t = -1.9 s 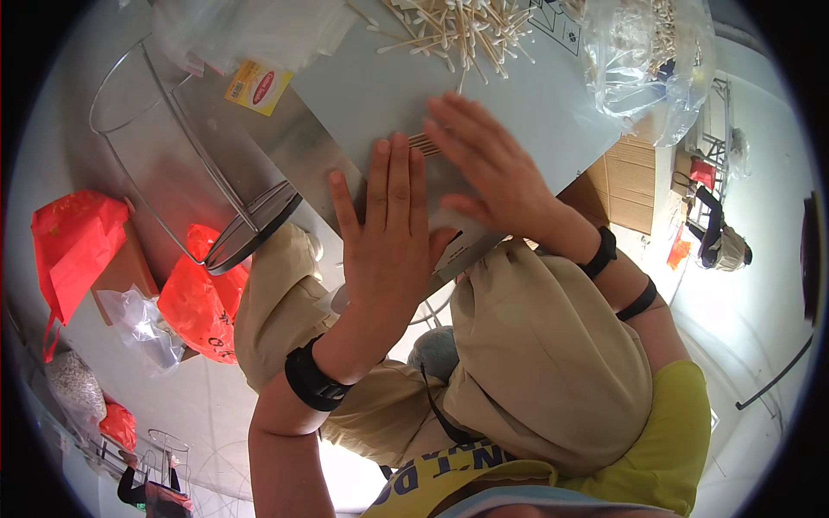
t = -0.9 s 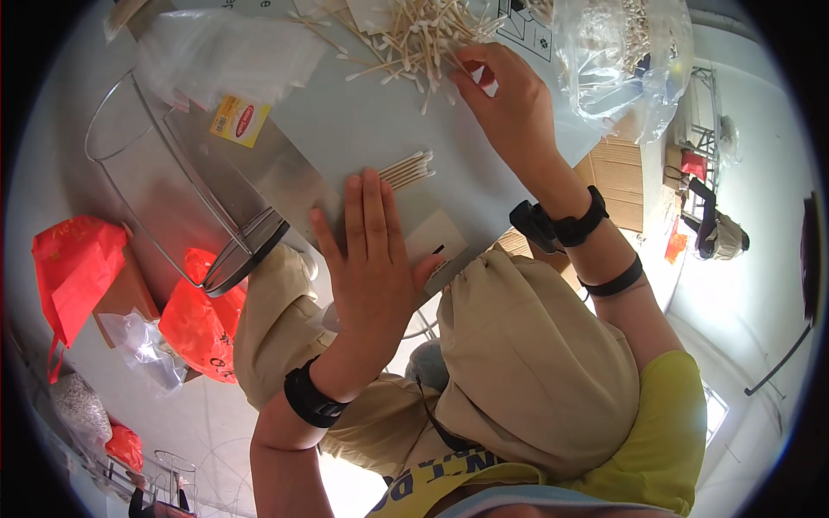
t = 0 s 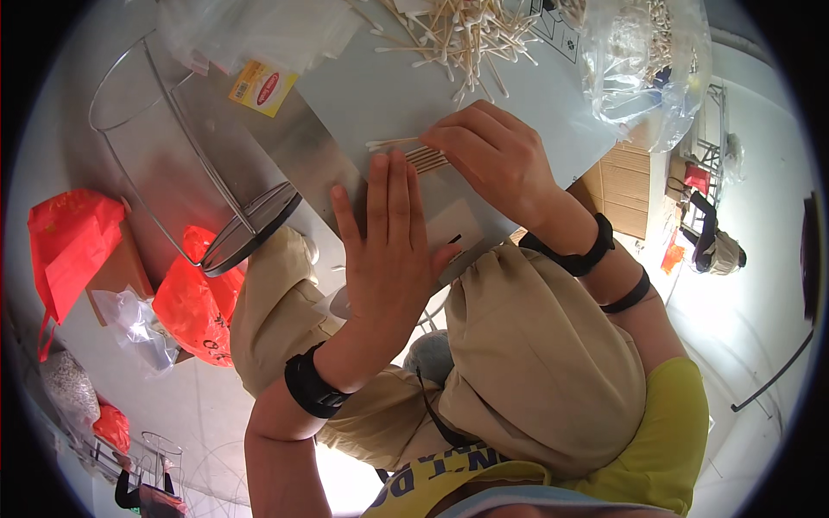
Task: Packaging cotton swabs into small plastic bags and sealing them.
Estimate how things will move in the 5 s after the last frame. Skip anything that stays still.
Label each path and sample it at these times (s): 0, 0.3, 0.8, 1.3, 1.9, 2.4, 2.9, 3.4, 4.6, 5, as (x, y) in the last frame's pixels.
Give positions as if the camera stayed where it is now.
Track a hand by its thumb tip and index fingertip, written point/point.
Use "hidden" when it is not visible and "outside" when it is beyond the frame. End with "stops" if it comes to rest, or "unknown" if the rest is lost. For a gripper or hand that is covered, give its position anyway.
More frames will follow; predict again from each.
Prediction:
cotton swab: hidden hidden (490, 110) (398, 98) hidden hidden hidden hidden hidden hidden
right hand: (448, 152)/(437, 138) (452, 154)/(434, 136) (483, 121)/(481, 105) (445, 137)/(437, 102) (433, 170)/(412, 135) (449, 185)/(436, 133) (451, 127)/(463, 119) (454, 131)/(466, 123) (458, 161)/(464, 124) (477, 102)/(496, 80)

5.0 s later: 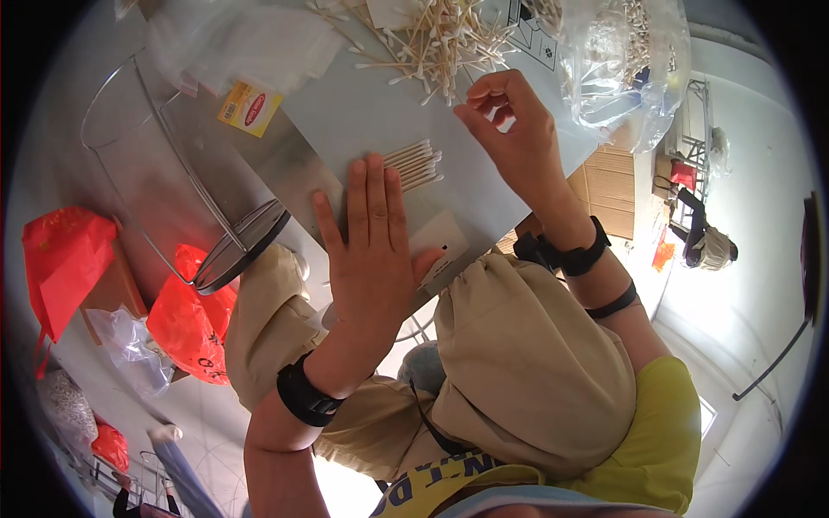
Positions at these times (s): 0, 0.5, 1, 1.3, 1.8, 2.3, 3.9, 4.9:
cotton swab: hidden (465, 94) (461, 117) (388, 139) hidden hidden hidden hidden
cotton swab: hidden hidden hidden hidden (438, 103) (387, 144) hidden hidden
right hand: (457, 115)/(474, 92) (474, 110)/(481, 84) (467, 129)/(462, 114) (429, 149)/(415, 135) (444, 145)/(432, 121) (409, 149)/(396, 136) (418, 158)/(406, 133) (455, 167)/(440, 119)

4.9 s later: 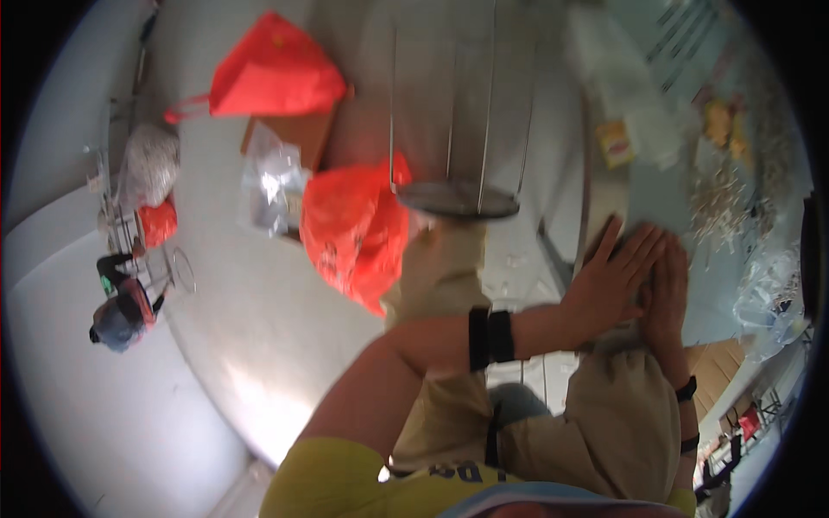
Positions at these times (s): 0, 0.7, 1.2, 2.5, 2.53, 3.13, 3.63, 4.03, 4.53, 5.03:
left hand: (640, 312)/(660, 244) (622, 325)/(634, 236) (587, 249)/(616, 227) (579, 255)/(610, 244) (579, 254)/(610, 244) (578, 251)/(618, 248) (569, 257)/(613, 255) (564, 265)/(611, 260) (588, 268)/(614, 226) (611, 275)/(631, 220)
right hand: (648, 281)/(664, 243) (611, 278)/(638, 230) stops

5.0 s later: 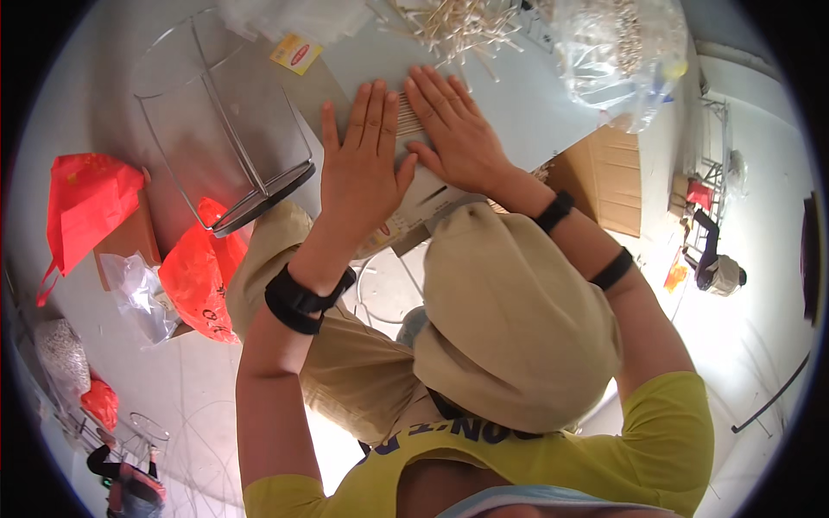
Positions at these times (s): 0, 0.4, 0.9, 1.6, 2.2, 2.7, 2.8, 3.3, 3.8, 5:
row of cotton swabs: (408, 119) (395, 116) (394, 114) (392, 112) (400, 130) (410, 151) (413, 155) (414, 200) (421, 204) (394, 205)
small plastic bag with yellow label: (377, 236) (377, 236) (377, 236) (377, 236) hidden hidden hidden hidden hidden (370, 216)
left hand: (414, 156)/(391, 96) (391, 137)/(380, 81) (382, 175)/(369, 120) (372, 152)/(367, 97) (379, 179)/(375, 123) (386, 167)/(392, 118) (387, 172)/(396, 125) (383, 212)/(396, 165) (393, 228)/(410, 184) (339, 206)/(348, 224)
right hand: (409, 146)/(406, 83) (389, 124)/(392, 70) unknown

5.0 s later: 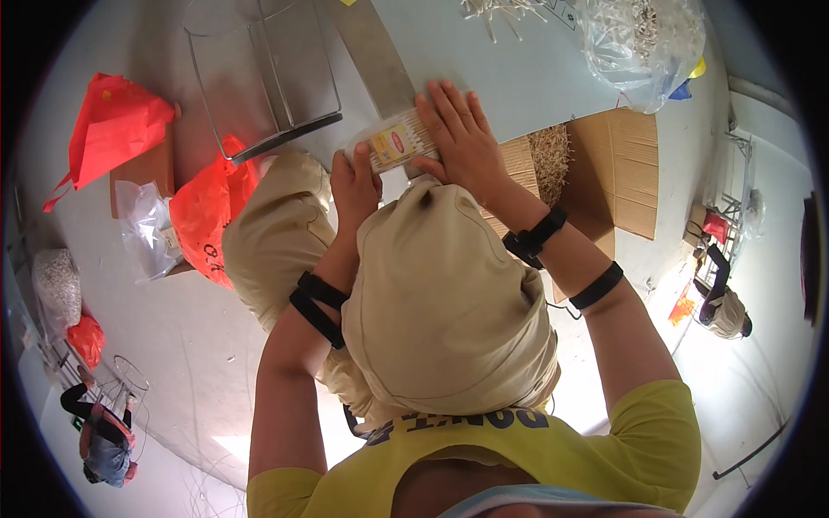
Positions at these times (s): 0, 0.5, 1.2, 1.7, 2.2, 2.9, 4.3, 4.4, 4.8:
row of cotton swabs: (414, 133) (403, 136) (381, 148) (389, 146) (387, 155) stops
small plastic bag with yellow label: (390, 144) (393, 141) (380, 149) (385, 147) (380, 158) stops
left hand: (361, 140)/(367, 163) (359, 139)/(369, 159) (341, 140)/(371, 154) (345, 134)/(371, 152) (285, 130)/(309, 135) (252, 139)/(266, 147) (368, 171)/(372, 176) stops
right hand: (410, 163)/(421, 96) (405, 159)/(420, 94) (412, 118)/(396, 77) (413, 122)/(400, 77) (642, 127)/(625, 109) (464, 84)/(474, 84) (512, 83)/(511, 79) stops

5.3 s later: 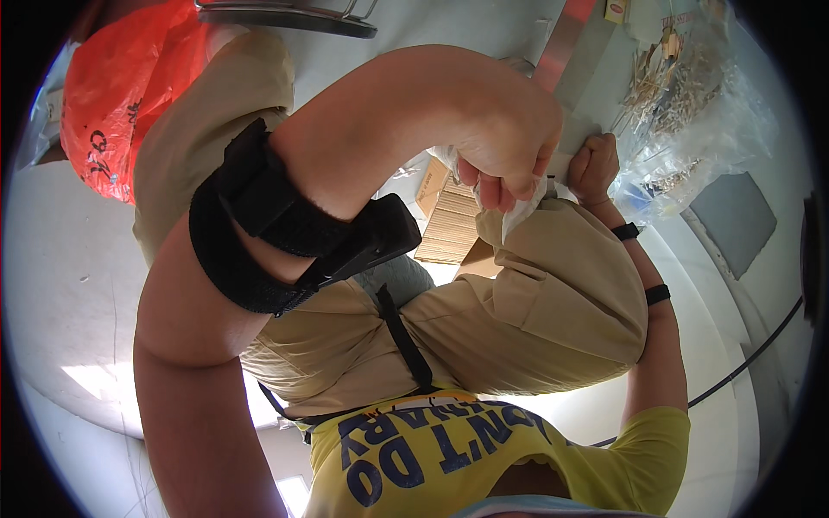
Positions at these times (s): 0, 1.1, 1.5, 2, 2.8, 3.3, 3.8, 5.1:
cotton swab: (630, 129) (630, 129) (630, 129) (614, 128) (610, 128) (609, 139) (612, 138) (618, 138)
cotton swab: (631, 133) (631, 133) (631, 133) (631, 133) (600, 132) (605, 140) stops
cotton swab: hidden hidden hidden hidden hidden (605, 113) (577, 118) (581, 121)
left hand: (519, 189)/(502, 193) (495, 11)/(499, 4) (562, 93)/(583, 97) (546, 110)/(575, 106) (548, 109)/(567, 104) (551, 113)/(568, 111) (552, 114)/(571, 113) (557, 116)/(581, 112)
right hand: (581, 145)/(585, 143) (566, 140)/(571, 141) (573, 133)/(590, 138) (577, 131)/(596, 131) (569, 136)/(582, 134) (598, 118)/(610, 122) (589, 140)/(600, 137) (584, 140)/(597, 141)

